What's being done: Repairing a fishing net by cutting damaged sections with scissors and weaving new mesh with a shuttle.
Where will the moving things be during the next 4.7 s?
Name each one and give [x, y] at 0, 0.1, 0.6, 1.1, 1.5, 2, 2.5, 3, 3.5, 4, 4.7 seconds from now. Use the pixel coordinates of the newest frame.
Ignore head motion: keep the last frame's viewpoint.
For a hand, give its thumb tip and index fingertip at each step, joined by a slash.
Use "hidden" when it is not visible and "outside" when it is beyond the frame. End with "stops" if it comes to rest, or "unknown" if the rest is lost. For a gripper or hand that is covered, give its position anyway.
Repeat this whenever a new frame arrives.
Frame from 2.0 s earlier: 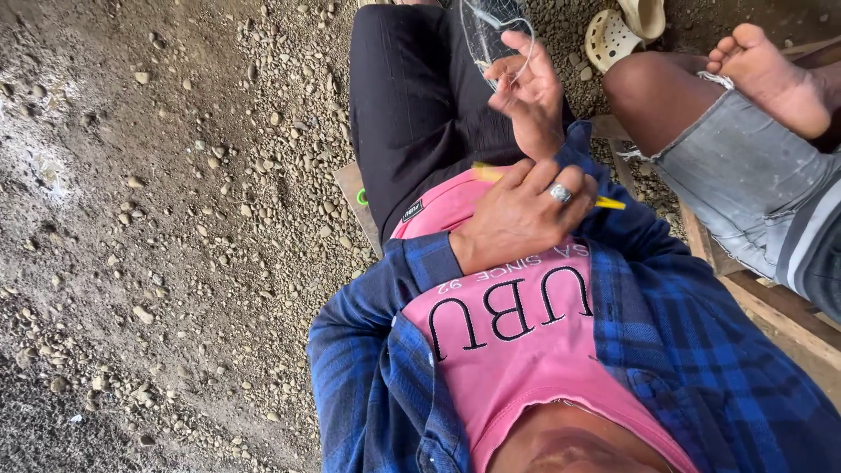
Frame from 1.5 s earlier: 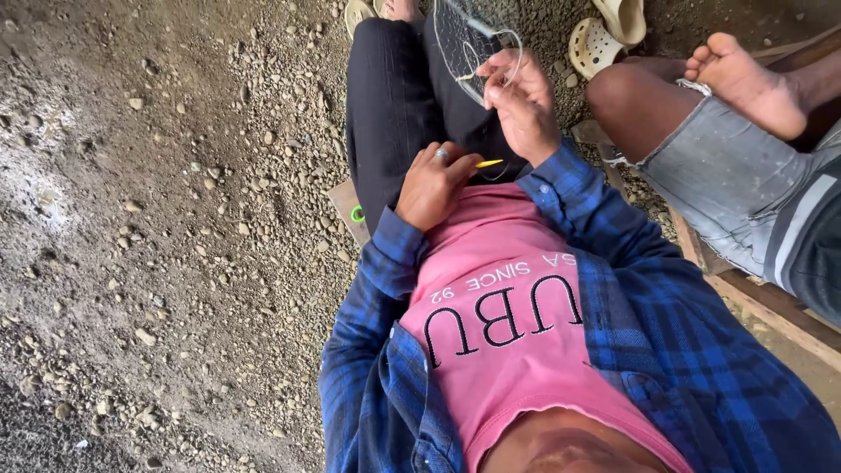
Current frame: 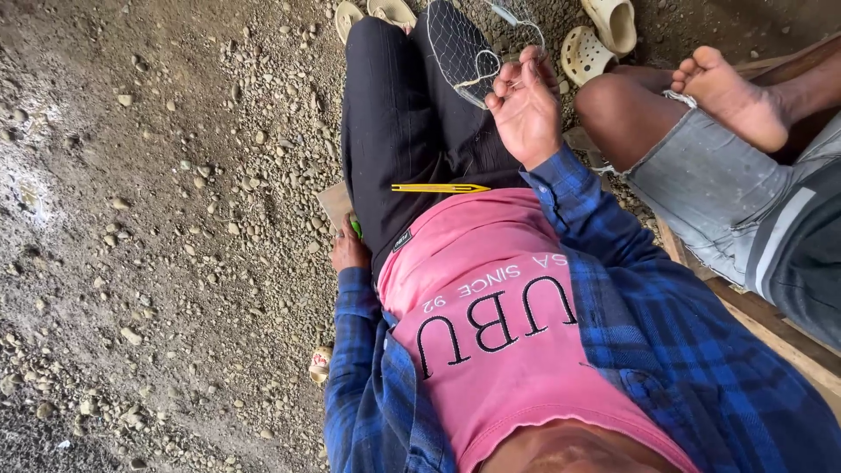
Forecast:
green-handled scissors: [355, 227] [353, 230] [290, 201] [420, 109] [431, 112] [433, 111] [344, 100] [275, 108] [250, 112] [245, 142] [247, 146]
white fishing net with weighted line: [473, 46] [472, 46] [469, 47] [463, 52] [456, 54] [451, 51] [451, 59] [412, 50] outside outside outside
left hand: [355, 242]/[346, 214] [355, 243]/[351, 220] [302, 208]/[287, 200] [401, 114]/[401, 89] [409, 117]/[414, 89] [413, 117]/[416, 91] [376, 116]/[347, 83] [304, 123]/[287, 82] [284, 116]/[251, 64] [293, 131]/[252, 66] [291, 104]/[238, 94]
right hand: [528, 68]/[529, 57] [528, 67]/[527, 57] [522, 69]/[521, 60] [513, 85]/[510, 75] [507, 85]/[505, 75] [500, 90]/[500, 76] [513, 75]/[508, 65] [578, 7]/[571, 2] outside outside outside

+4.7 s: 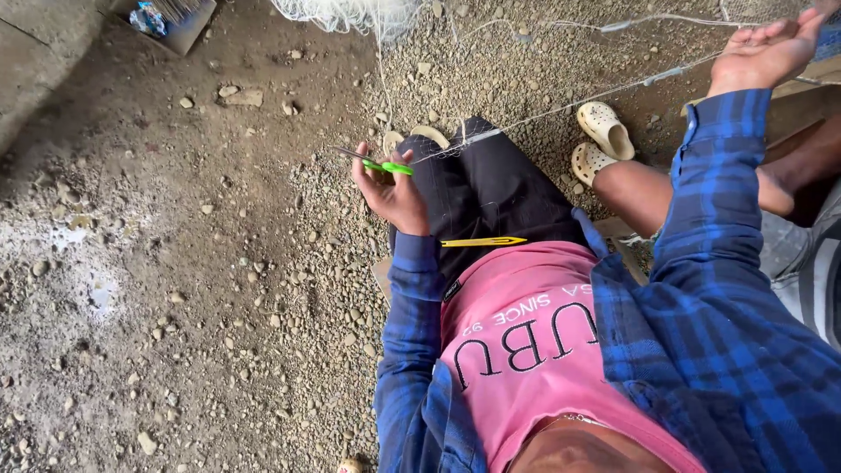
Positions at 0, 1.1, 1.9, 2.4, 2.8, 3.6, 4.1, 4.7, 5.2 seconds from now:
green-handled scissors: [373, 164] [275, 194] [240, 183] [267, 177] [274, 176] [276, 164] [275, 169] [317, 190] [400, 185]
white fishing net with weighted line: [513, 79] [425, 88] [447, 62] [451, 72] [464, 72] [458, 80] [440, 91] [447, 87] [425, 103]
left hand: [394, 154]/[363, 145] [294, 184]/[262, 168] [259, 168]/[225, 166] [286, 171]/[258, 162] [288, 166]/[264, 159] [290, 169]/[264, 150] [288, 175]/[263, 156] [339, 172]/[321, 177] [424, 192]/[409, 172]
right hand: [833, 25]/[812, 9] [692, 6]/outside [822, 2]/outside [785, 43]/[769, 23] [774, 51]/[761, 30] [773, 60]/[762, 58] [780, 63]/[765, 59] [646, 107]/[638, 90] [518, 132]/[501, 131]

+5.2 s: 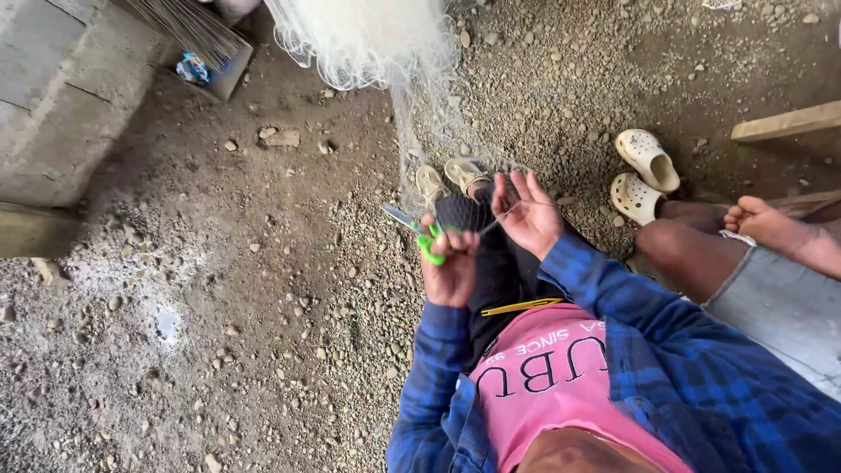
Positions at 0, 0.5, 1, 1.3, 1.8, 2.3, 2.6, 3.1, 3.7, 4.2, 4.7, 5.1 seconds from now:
green-handled scissors: [418, 230] [305, 308] [349, 248] [366, 249] [367, 253] [370, 251] [368, 254] [367, 255] [355, 255] [350, 256] [346, 272] [337, 280]
white fishing net with weighted line: [440, 151] [438, 151] [500, 136] [509, 130] [506, 140] [506, 151] [504, 149] [496, 149] [471, 151] [484, 146] [471, 148] [462, 146]
left hand: [441, 236]/[427, 216] [314, 301]/[299, 292] [349, 237]/[350, 233] [364, 236]/[368, 234] [367, 240]/[366, 232] [373, 239]/[367, 235] [373, 239]/[366, 239] [369, 240]/[360, 237] [357, 241]/[351, 238] [355, 241]/[351, 237] [345, 258]/[340, 253] [341, 263]/[327, 262]
right hand: [534, 172]/[517, 171] [699, 94]/[687, 93] outside outside outside outside outside outside [820, 114]/[807, 120] [798, 120]/[782, 130] [799, 112]/[798, 87] [811, 109]/[804, 85]

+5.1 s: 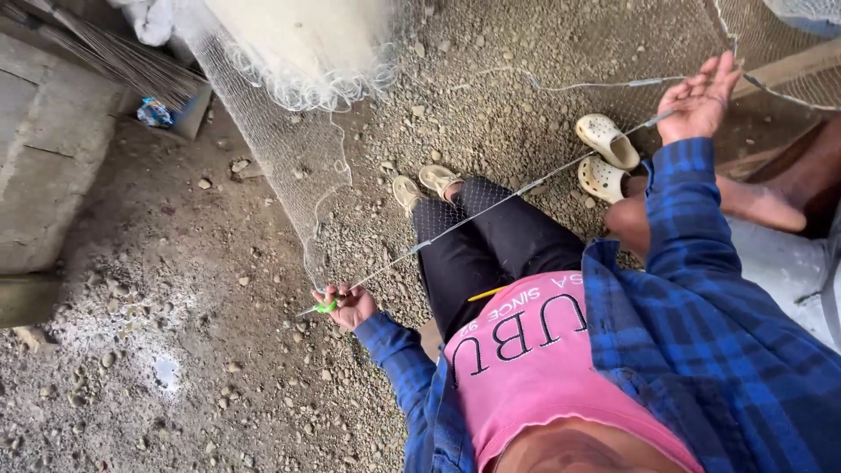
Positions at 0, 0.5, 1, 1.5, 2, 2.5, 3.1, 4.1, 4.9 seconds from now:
green-handled scissors: [321, 307] [314, 310] [324, 305] [407, 250] [429, 217] [323, 312] [319, 308] [334, 303] [329, 299]
white fishing net with weighted line: [420, 158] [405, 155] [415, 149] [448, 154] [431, 164] [412, 172] [430, 163] [439, 159] [445, 169]
left hand: [321, 290]/[308, 291] [312, 297]/[304, 291] [320, 291]/[315, 285] [406, 236]/[413, 242] [444, 214]/[434, 196] [331, 305]/[320, 292] [316, 294]/[313, 288] [328, 290]/[324, 289] [323, 287]/[320, 281]
right hand: [742, 74]/[731, 51] [724, 71]/[719, 54] [727, 80]/[723, 62] [603, 127]/[591, 120] [527, 169]/[521, 170] [611, 73]/[602, 77] [785, 44]/[773, 42] [803, 45]/[791, 40] [793, 60]/[780, 60]

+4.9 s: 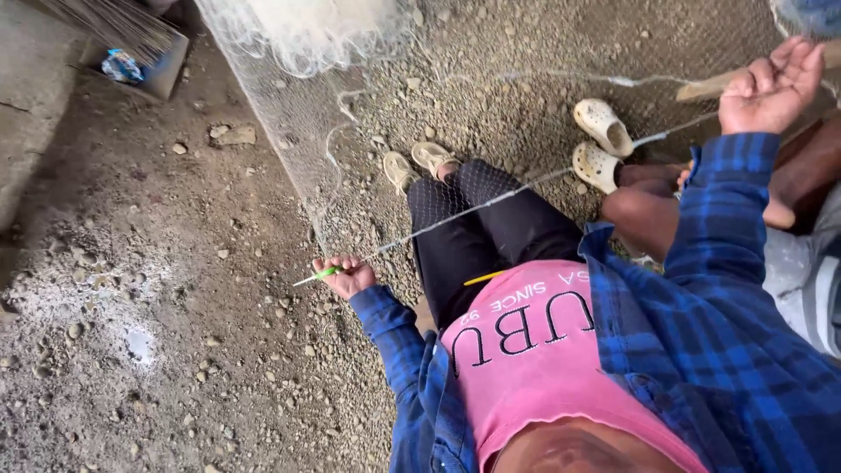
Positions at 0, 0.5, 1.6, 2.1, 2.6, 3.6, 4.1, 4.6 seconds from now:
green-handled scissors: [321, 275] [320, 276] [431, 225] [340, 285] [332, 295] [361, 273] [323, 289] [306, 292]
white fishing net with weighted line: [453, 145] [462, 128] [428, 142] [423, 151] [445, 147] [485, 139] [459, 144] [445, 134]
left hand: [315, 262]/[311, 256] [315, 261]/[312, 257] [444, 221]/[432, 206] [357, 285]/[338, 266] [351, 290]/[332, 277] [368, 259]/[363, 258] [316, 278]/[325, 280] [302, 280]/[302, 276]
right hand: [822, 56]/[809, 55] [806, 56]/[794, 60] [496, 180]/[493, 169] [638, 69]/[627, 66] [756, 59]/[734, 69] outside outside/[837, 77] [815, 84]/[804, 73]

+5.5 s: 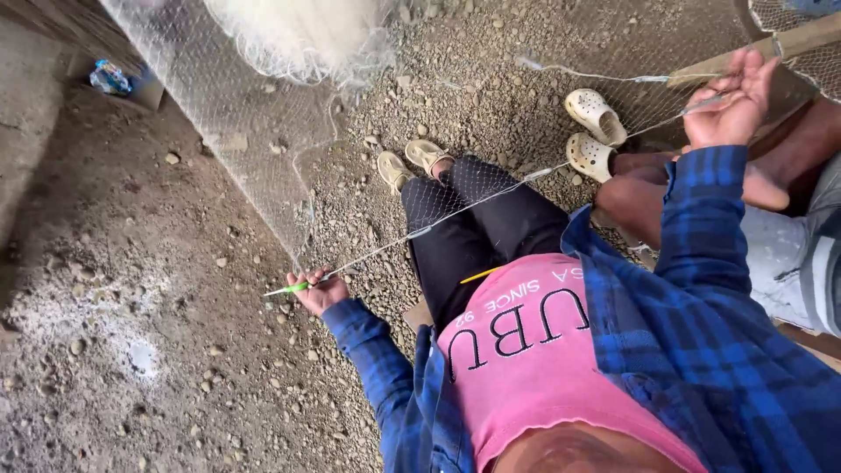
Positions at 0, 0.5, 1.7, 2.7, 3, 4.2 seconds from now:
green-handled scissors: [290, 289] [300, 288] [302, 277] [332, 273] [439, 226] [298, 265]
white fishing net with weighted line: [420, 145] [427, 151] [443, 148] [447, 142] [467, 139] [427, 150]
left hand: [294, 271]/[287, 271] [297, 273]/[294, 271] [302, 266]/[303, 264] [325, 262]/[324, 255] [447, 221]/[444, 213] [305, 253]/[295, 246]
right hand: [778, 65]/[759, 55] [784, 87]/[761, 67] [802, 110]/[791, 83] [738, 105]/[724, 104] [562, 148]/[545, 140] [760, 82]/[747, 76]

